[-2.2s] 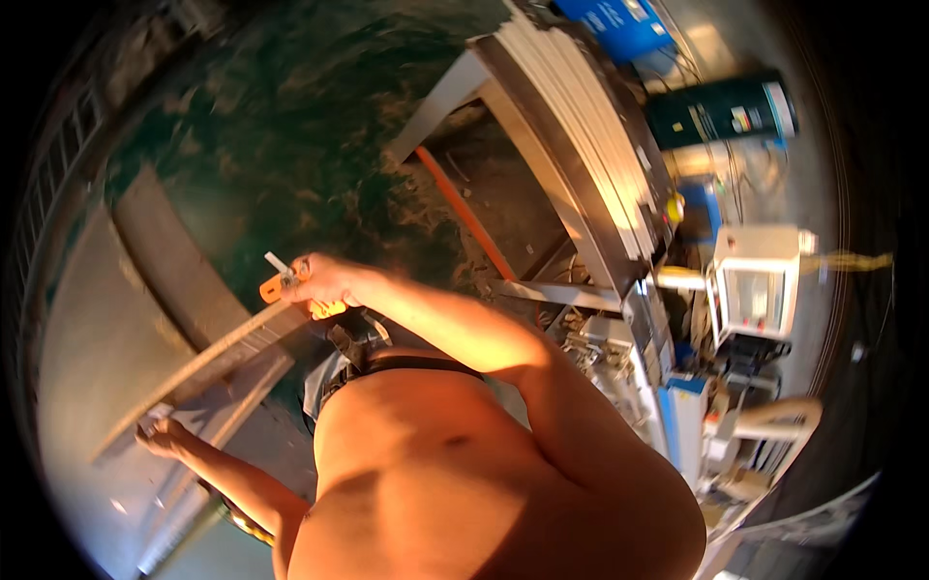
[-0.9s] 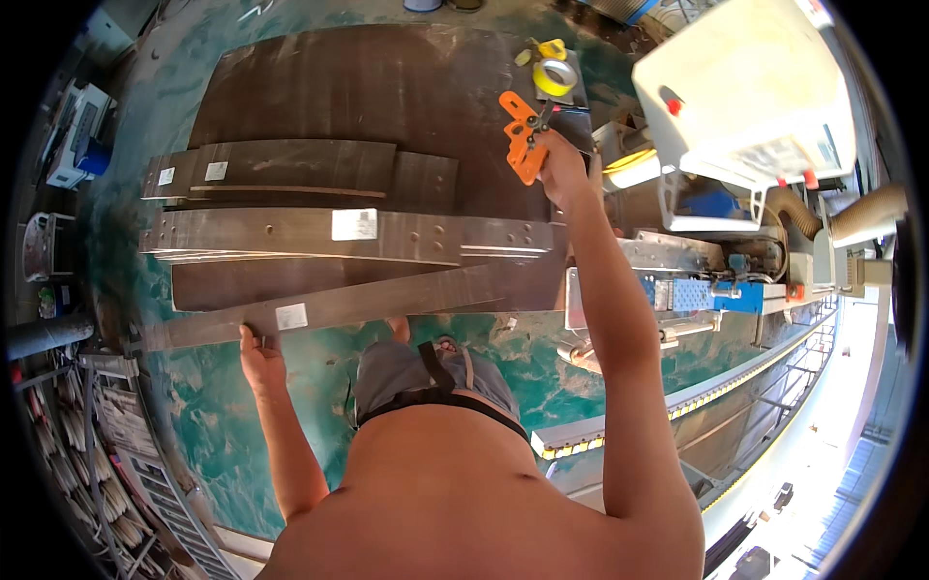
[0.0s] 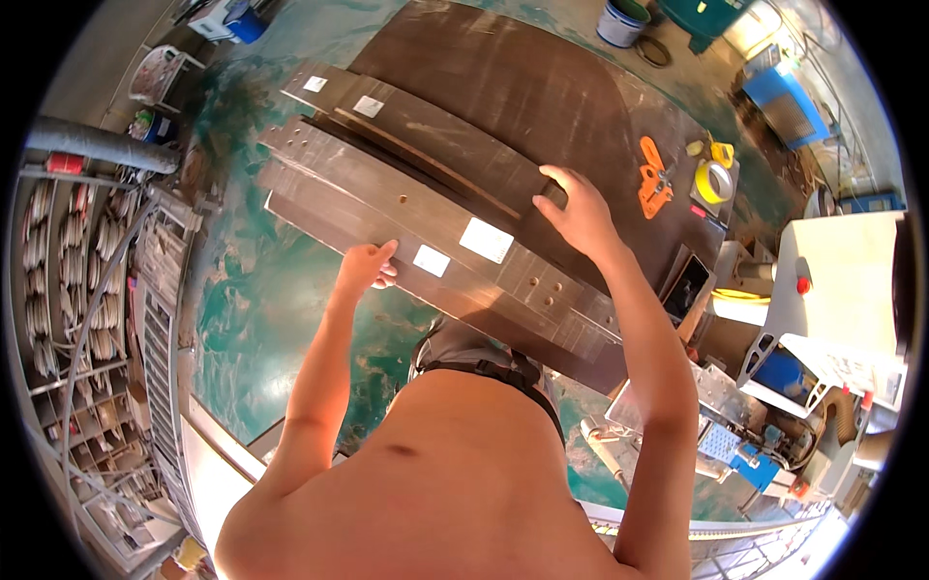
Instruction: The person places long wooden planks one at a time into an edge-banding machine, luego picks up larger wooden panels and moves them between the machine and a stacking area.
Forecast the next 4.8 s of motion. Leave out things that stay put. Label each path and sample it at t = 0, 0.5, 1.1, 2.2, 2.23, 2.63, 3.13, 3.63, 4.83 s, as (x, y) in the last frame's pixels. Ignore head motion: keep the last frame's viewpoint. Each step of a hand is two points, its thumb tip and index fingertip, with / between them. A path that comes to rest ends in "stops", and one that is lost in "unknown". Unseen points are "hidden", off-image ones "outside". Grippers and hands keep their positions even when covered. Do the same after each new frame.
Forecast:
short dark plank with label: (398, 199) (386, 197) (558, 376) (618, 358) (621, 361) (601, 343) (620, 368) (616, 362) (634, 369)
left hand: (396, 244)/(390, 266) (386, 242)/(386, 259) (362, 228)/(364, 231) (531, 336)/(567, 312) (529, 336)/(566, 312) (521, 330)/(556, 307) (524, 341)/(556, 309) (536, 340)/(571, 317) (564, 353)/(595, 331)
right hand: (540, 196)/(550, 171) (426, 243)/(432, 197) (580, 425)/(600, 394) (665, 413)/(676, 405) (677, 413)/(688, 403) (842, 366)/(852, 350) (687, 410)/(687, 398) (644, 404)/(657, 406) (668, 417)/(678, 409)

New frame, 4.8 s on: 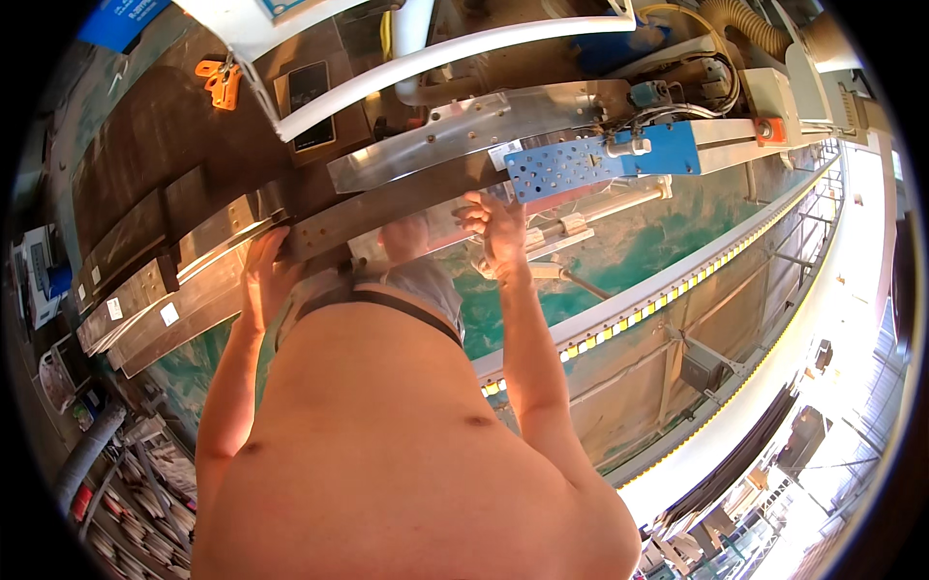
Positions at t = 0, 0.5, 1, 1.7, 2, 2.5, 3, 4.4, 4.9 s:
short dark plank with label: (406, 196) (473, 171) (520, 160) hidden hidden hidden hidden hidden hidden
short dark plank with label: (113, 310) (113, 310) (113, 310) (111, 318) (184, 308) (340, 247) (362, 218) (407, 194) (478, 168)
left hand: (298, 266)/(287, 229) (373, 229)/(365, 185) (440, 219)/(444, 179) (161, 342)/(165, 335) (140, 367)/(143, 352) (254, 313)/(233, 281) (272, 287)/(248, 251) (293, 265)/(286, 227) (368, 227)/(364, 186)
right hand: (487, 200)/(503, 179) (562, 178)/(569, 161) (460, 232)/(455, 214) (175, 292)/(152, 277) (272, 286)/(238, 268) (457, 225)/(432, 193) (455, 216)/(490, 195) (493, 193)/(508, 175) (568, 175)/(570, 159)

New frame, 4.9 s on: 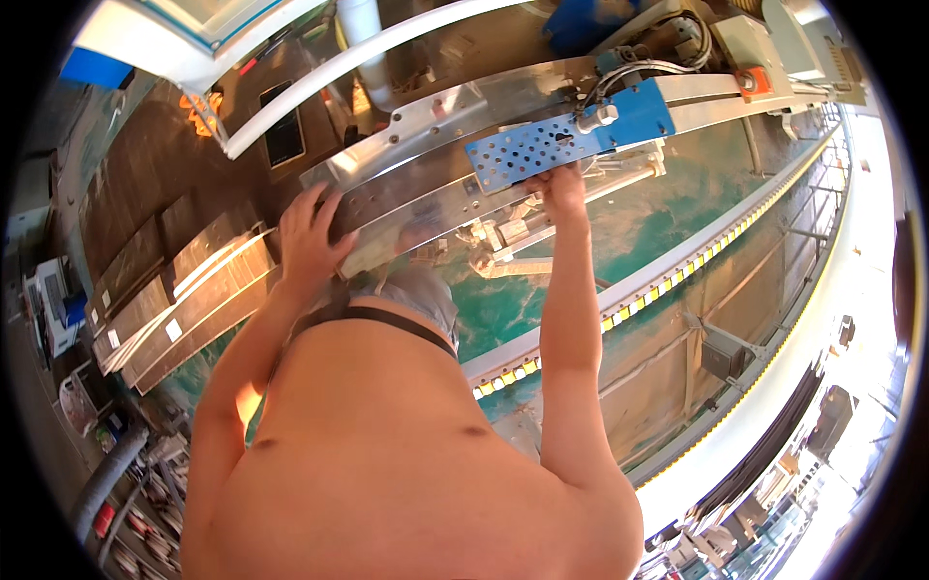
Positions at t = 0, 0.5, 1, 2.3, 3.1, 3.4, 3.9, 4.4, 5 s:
short dark plank with label: (447, 164) (504, 147) hidden hidden hidden hidden hidden hidden hidden
short dark plank with label: (123, 325) (123, 325) (123, 325) (265, 296) (327, 237) (327, 229) (336, 223) (344, 219) (399, 191)
left hand: (350, 235)/(340, 195) (440, 197)/(438, 163) (263, 294)/(279, 284) (198, 325)/(196, 307) (268, 309)/(251, 278) (263, 301)/(242, 267) (258, 299)/(239, 266) (254, 298)/(236, 266) (284, 274)/(274, 236)
right hand: (549, 161)/(550, 145) (495, 231)/(496, 211) (240, 273)/(232, 247) (405, 280)/(369, 251) (430, 211)/(472, 189) (427, 210)/(474, 187) (420, 211)/(467, 192) (415, 216)/(461, 190) (473, 187)/(482, 171)

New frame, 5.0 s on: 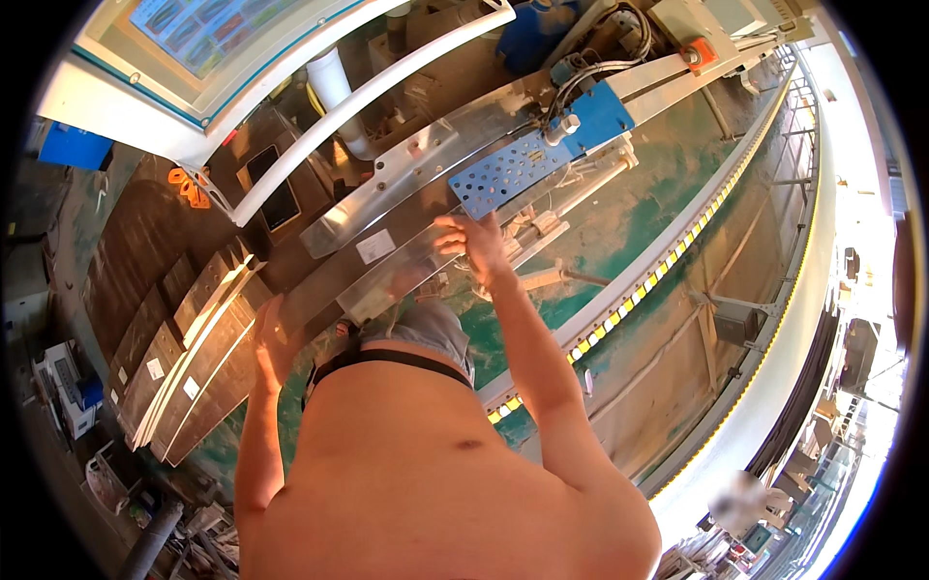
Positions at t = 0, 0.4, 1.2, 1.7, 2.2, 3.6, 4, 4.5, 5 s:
short dark plank with label: (392, 233) (447, 194) hidden hidden hidden hidden hidden hidden hidden
short dark plank with label: (142, 386) (142, 386) (142, 386) (142, 386) (224, 369) (324, 292) (321, 293) (325, 287) (374, 248)
left hand: (297, 331)/(281, 295) (354, 287)/(338, 249) (328, 311)/(328, 298) (220, 417)/(229, 409) (182, 426)/(184, 408) (286, 368)/(265, 342) (289, 365)/(259, 329) (282, 368)/(258, 330) (305, 342)/(286, 302)
right hand: (460, 216)/(465, 200) (526, 176)/(523, 165) (294, 294)/(294, 288) (193, 361)/(157, 340) (323, 357)/(283, 324) (415, 262)/(453, 222) (418, 262)/(457, 224) (415, 262)/(456, 227) (451, 228)/(477, 203)

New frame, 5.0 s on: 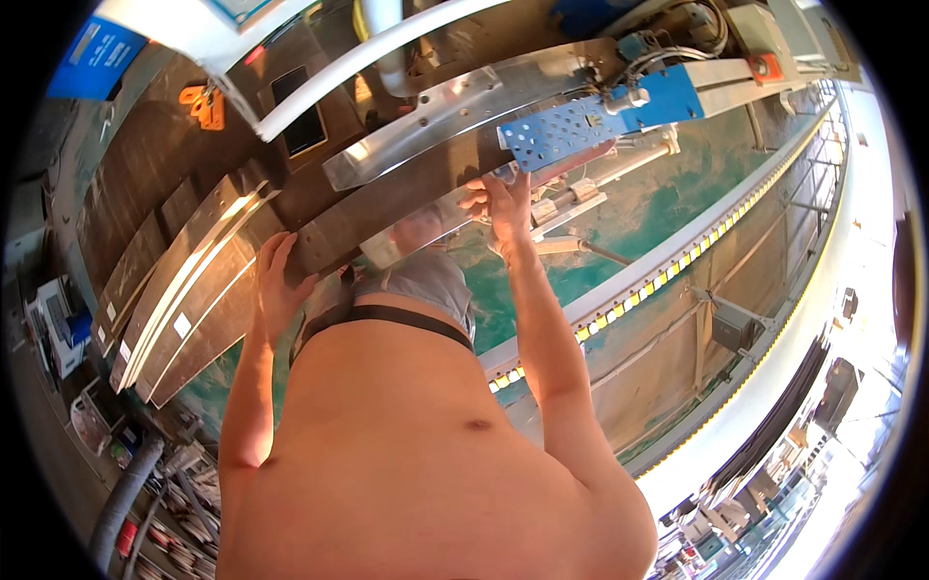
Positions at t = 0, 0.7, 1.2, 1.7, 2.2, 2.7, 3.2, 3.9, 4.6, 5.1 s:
short dark plank with label: (409, 187) (502, 142) (503, 145) hidden hidden hidden hidden hidden hidden hidden
wide dark grooved plank: (131, 273) (131, 273) (131, 273) (131, 273) (137, 276) (104, 304) (320, 277) (400, 216) (404, 211) (427, 195)
left hand: (313, 280)/(298, 234) (416, 209)/(415, 166) (441, 213)/(437, 179) (244, 349)/(237, 343) (255, 377)/(257, 373) (167, 380)/(171, 363) (257, 336)/(243, 313) (322, 313)/(306, 285) (329, 308)/(313, 285) (339, 295)/(332, 258)
right hand: (490, 179)/(519, 158) (577, 155)/(584, 140) (478, 200)/(474, 181) (179, 230)/(155, 197) (185, 259)/(149, 227) (166, 282)/(131, 239) (422, 293)/(364, 236) (507, 227)/(535, 205) (473, 221)/(519, 199) (492, 216)/(534, 193)

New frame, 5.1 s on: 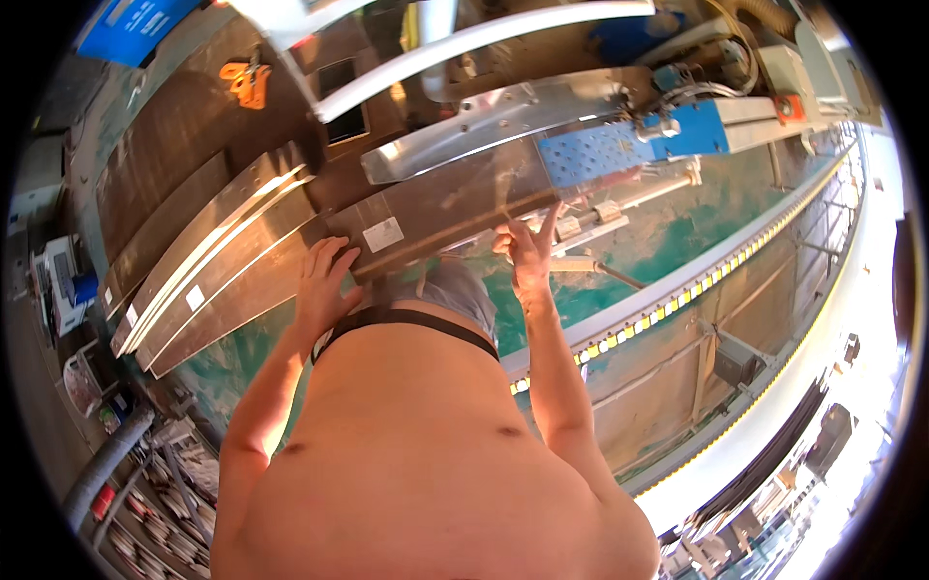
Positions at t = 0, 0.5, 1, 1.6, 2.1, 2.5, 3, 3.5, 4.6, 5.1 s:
wide dark grooved plank: (457, 199) (548, 172) (603, 154) hidden hidden hidden hidden hidden hidden hidden
long dark plank with drilled holes: (186, 239) (186, 239) (186, 239) (186, 239) (230, 269) (361, 235) (381, 211) stops
left hand: (358, 287)/(357, 250) (440, 245)/(453, 207) (520, 216)/(535, 184) (240, 304)/(239, 300) (180, 329)/(188, 314) (221, 293)/(227, 284) (242, 284)/(257, 280) (250, 284)/(267, 283) (242, 305)/(228, 279) (241, 305)/(226, 279)
right hand: (516, 226)/(558, 208) (592, 195)/(621, 181) (589, 213)/(590, 197) (283, 225)/(269, 209) (280, 264)/(258, 240) (430, 230)/(414, 203) (475, 204)/(515, 187) (479, 187)/(524, 173) stops

